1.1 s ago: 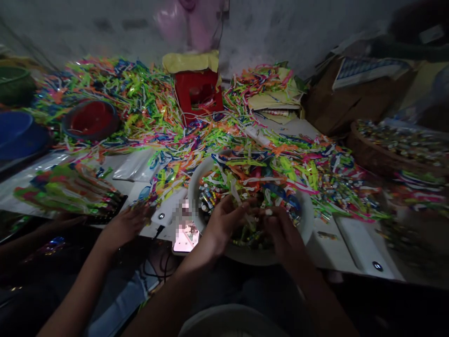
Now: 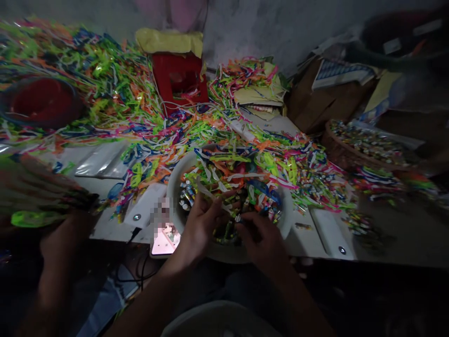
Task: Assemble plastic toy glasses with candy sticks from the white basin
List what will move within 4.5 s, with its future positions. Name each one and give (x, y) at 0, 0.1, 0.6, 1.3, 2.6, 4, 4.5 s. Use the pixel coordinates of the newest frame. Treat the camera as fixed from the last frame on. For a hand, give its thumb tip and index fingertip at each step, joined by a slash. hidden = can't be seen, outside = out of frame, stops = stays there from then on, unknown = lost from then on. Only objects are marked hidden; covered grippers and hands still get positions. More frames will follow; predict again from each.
left hand: (224, 196)/(224, 189) (223, 197)/(224, 189) (225, 198)/(221, 189) (223, 197)/(222, 189) (137, 192)/(135, 186) (179, 204)/(176, 181) (219, 195)/(216, 184)
right hand: (239, 225)/(238, 221) (238, 225)/(237, 220) (235, 226)/(232, 224) (245, 222)/(237, 216) (227, 241)/(224, 231) (230, 226)/(223, 229) (254, 215)/(242, 215)

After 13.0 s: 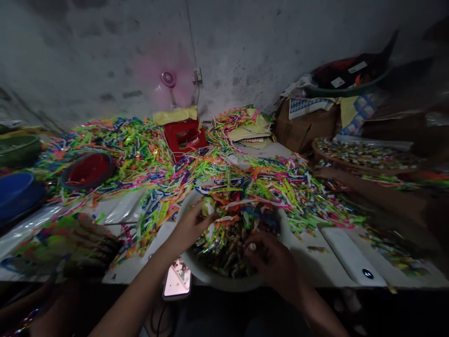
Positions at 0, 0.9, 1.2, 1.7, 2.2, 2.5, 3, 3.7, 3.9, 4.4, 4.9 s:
green and white plastic toy glasses: (209, 211) (232, 234) (205, 224) (207, 224) (207, 226) (208, 227) (162, 210) hidden hidden hidden hidden
wrapped candy stick: (252, 247) (250, 225) (238, 241) (230, 246) (232, 247) (230, 249) (166, 256) hidden hidden hidden hidden
orange and white plastic toy glasses: hidden hidden hidden hidden hidden hidden hidden hidden (222, 224) (221, 223) (208, 225)
wrapped candy stick: hidden hidden hidden hidden hidden hidden hidden hidden (246, 240) (236, 253) (231, 251)
left hand: (218, 215)/(217, 215) (231, 252)/(231, 251) (218, 226)/(216, 226) (220, 225)/(217, 222) (221, 227)/(217, 224) (223, 232)/(220, 225) (168, 216)/(165, 209) (219, 223)/(231, 222) (218, 225)/(226, 223) (159, 247)/(166, 242) (218, 227)/(217, 220)
right hand: (250, 250)/(247, 245) (244, 230)/(241, 224) (239, 243)/(238, 242) (231, 251)/(231, 247) (230, 251)/(232, 249) (228, 254)/(231, 257) (237, 254)/(235, 255) (246, 261)/(243, 257) (248, 253)/(245, 235) (230, 252)/(231, 250) (235, 255)/(234, 253)

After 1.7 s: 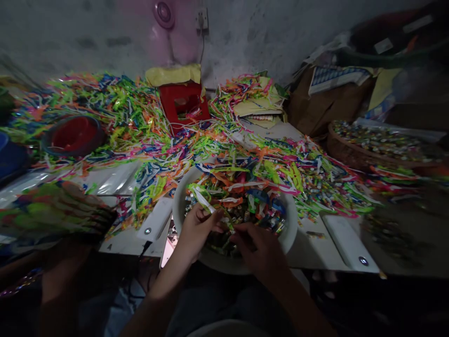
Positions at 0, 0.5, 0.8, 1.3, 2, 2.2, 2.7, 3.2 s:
green and white plastic toy glasses: (209, 206) (208, 208) (210, 209) (157, 187) hidden hidden hidden hidden
wrapped candy stick: (233, 230) (234, 231) (233, 234) (162, 237) hidden hidden hidden hidden
orange and white plastic toy glasses: hidden hidden hidden hidden hidden (225, 207) (225, 206) (210, 207)
wrapped candy stick: hidden hidden hidden hidden hidden (252, 226) (240, 238) (234, 236)
left hand: (225, 209)/(220, 205) (225, 212)/(219, 206) (227, 217)/(223, 207) (164, 195)/(160, 186) (221, 204)/(234, 204) (220, 206)/(229, 206) (153, 229)/(161, 222) (222, 211)/(220, 202)
right hand: (233, 236)/(233, 231) (233, 235)/(234, 233) (230, 239)/(234, 242) (239, 238)/(236, 238) (248, 245)/(245, 241) (253, 239)/(250, 221) (234, 237)/(233, 235) (238, 240)/(236, 237)

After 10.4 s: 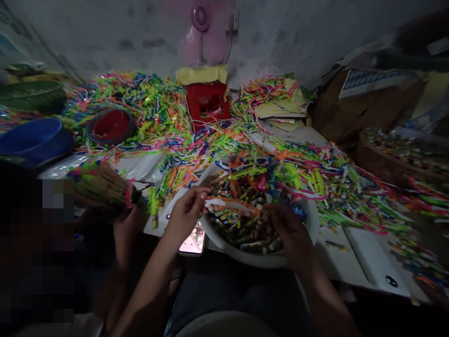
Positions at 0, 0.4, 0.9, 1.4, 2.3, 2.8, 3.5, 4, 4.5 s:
orange and white plastic toy glasses: (232, 205) (248, 218) (262, 220) (233, 201) (234, 204) (235, 198) (175, 177) hidden hidden
left hand: (209, 194)/(211, 191) (225, 205)/(224, 202) (248, 227)/(250, 224) (245, 207)/(240, 202) (250, 209)/(246, 205) (249, 203)/(244, 198) (186, 180)/(184, 168) (231, 182)/(236, 172) (222, 181)/(227, 179)
right hand: (272, 213)/(266, 206) (283, 221)/(256, 215) (268, 220)/(257, 216) (270, 223)/(268, 220) (253, 228)/(250, 216) (252, 227)/(250, 223) (244, 231)/(242, 227) (240, 237)/(235, 219) (262, 224)/(258, 215)

